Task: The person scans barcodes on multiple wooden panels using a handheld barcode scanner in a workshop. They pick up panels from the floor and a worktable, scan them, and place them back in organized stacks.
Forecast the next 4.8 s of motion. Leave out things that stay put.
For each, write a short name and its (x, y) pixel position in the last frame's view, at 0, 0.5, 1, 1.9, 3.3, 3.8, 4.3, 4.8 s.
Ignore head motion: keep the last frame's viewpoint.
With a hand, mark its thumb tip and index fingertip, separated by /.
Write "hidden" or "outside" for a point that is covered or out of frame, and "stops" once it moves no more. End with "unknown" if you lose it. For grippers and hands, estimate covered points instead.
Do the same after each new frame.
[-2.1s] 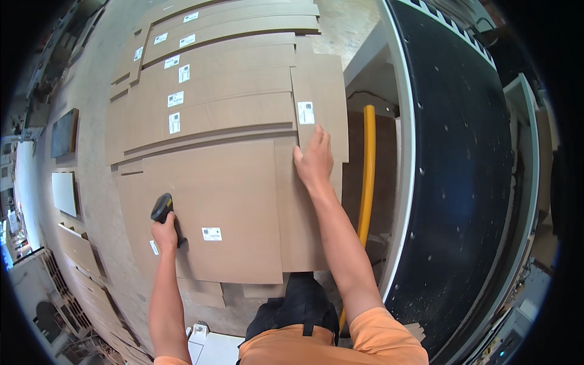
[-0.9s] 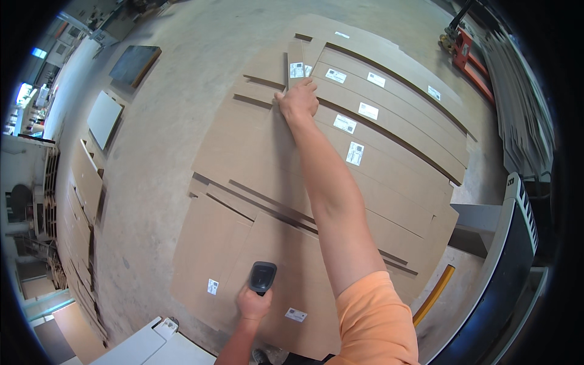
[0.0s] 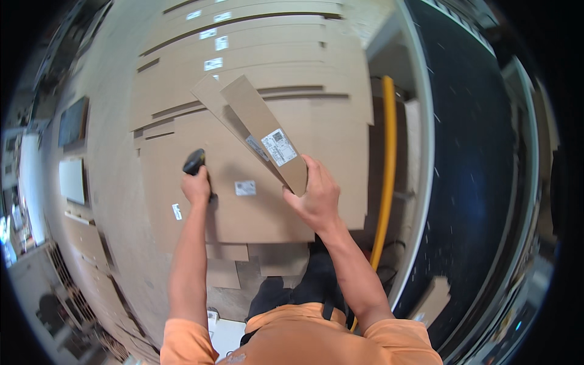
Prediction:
black handheld barcode scanner: (196, 166) (260, 300) outside outside outside outside outside outside
short labeled wooden panel: (266, 133) (304, 327) (400, 357) stops
short labeled wooden panel: (235, 128) (290, 339) outside outside outside stops
left hand: (203, 166)/(197, 177) (265, 306)/(272, 292) outside outside outside outside outside outside
right hand: (288, 187)/(303, 156) (299, 344)/(324, 338) outside/(390, 362) outside outside outside outside outside

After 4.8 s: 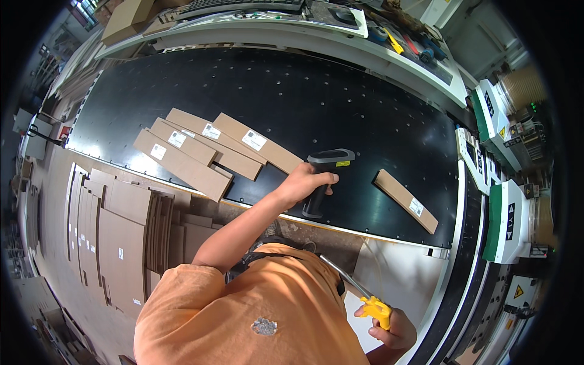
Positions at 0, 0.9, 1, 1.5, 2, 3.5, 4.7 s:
black handheld barcode scanner: (326, 169) (296, 175) (284, 172) (282, 152) (335, 166) (295, 157) (342, 188)
short labeled wooden panel: (259, 143) (259, 143) (259, 143) (259, 143) (312, 148) stops
yellow air blow gun: (376, 311) (426, 271) (424, 265) (442, 236) (443, 226) (434, 230) hidden
left hand: (335, 178)/(334, 177) (304, 188)/(304, 180) (294, 184)/(295, 177) (296, 159)/(293, 157) (345, 165)/(336, 173) (292, 177)/(288, 179) (336, 204)/(327, 197)
right hand: (376, 330)/(366, 313) (415, 271)/(414, 267) (415, 267)/(414, 263) (431, 241)/(433, 237) (434, 230)/(435, 226) (425, 235)/(419, 237) (387, 244)/(387, 243)

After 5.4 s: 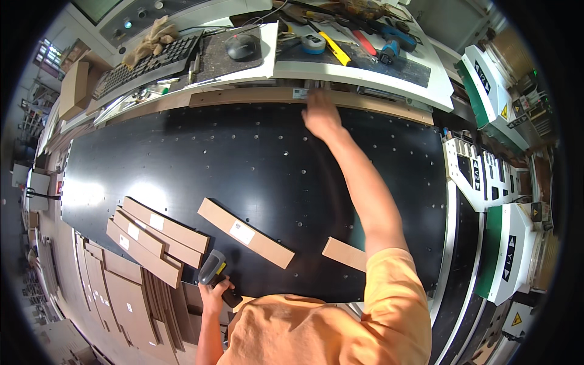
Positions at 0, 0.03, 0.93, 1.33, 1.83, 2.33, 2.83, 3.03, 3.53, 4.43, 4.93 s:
black handheld barcode scanner: (215, 272) (214, 273) (208, 272) (208, 269) (206, 271) (203, 271) (198, 272) (197, 272) (202, 271) (204, 267) (206, 268)
short labeled wooden panel: (245, 234) (245, 234) (237, 229) (315, 163) (375, 141) (406, 125) (438, 122) (438, 122) (438, 123) (469, 154) (469, 154)
short labeled wooden panel: (349, 255) (349, 255) (349, 255) (349, 255) (349, 255) (349, 255) (349, 255) (349, 255) (349, 255) (365, 262) (352, 252)
long wooden strip with drilled holes: (308, 95) (309, 95) (316, 182) stops
left hand: (227, 281)/(224, 269) (224, 282)/(221, 270) (217, 277)/(219, 273) (214, 275)/(218, 273) (211, 273)/(217, 274) (207, 273)/(213, 275) (202, 275)/(212, 277) (202, 275)/(212, 278) (203, 274)/(208, 272) (207, 270)/(215, 272) (212, 272)/(218, 272)
right hand: (309, 115)/(315, 98) (309, 106)/(316, 92) (241, 249)/(236, 221) (312, 171)/(307, 155) (336, 160)/(371, 138) (367, 127)/(402, 126) (408, 118)/(429, 122) (409, 122)/(429, 125) (412, 127)/(422, 130) (381, 287)/(400, 256) (361, 261)/(367, 244)

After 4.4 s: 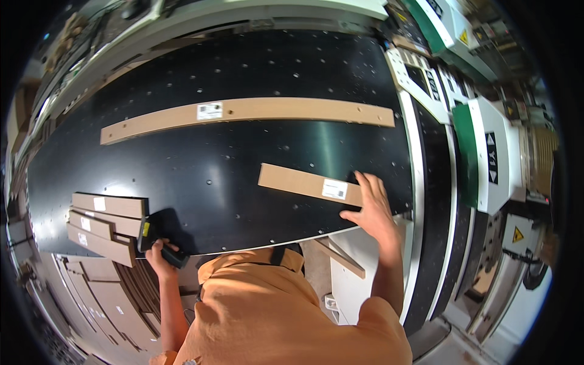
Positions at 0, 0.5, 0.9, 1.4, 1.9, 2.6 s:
black handheld barcode scanner: (154, 238) (156, 238) (161, 235) (163, 235) (165, 239) (147, 272)
short labeled wooden panel: (318, 186) (295, 175) (220, 110) (224, 135) (228, 159) (203, 173)
long wooden strip with drilled holes: (246, 109) (246, 109) (246, 109) (229, 132) (226, 154) (185, 172)
left hand: (158, 240)/(167, 240) (162, 240)/(170, 240) (169, 239)/(178, 238) (173, 240)/(177, 240) (175, 247)/(178, 245) (158, 283)/(155, 277)
right hand: (347, 214)/(360, 173) (313, 186)/(313, 163) (244, 117)/(238, 93) (245, 145)/(243, 117) (252, 167)/(249, 139) (149, 219)/(136, 202)

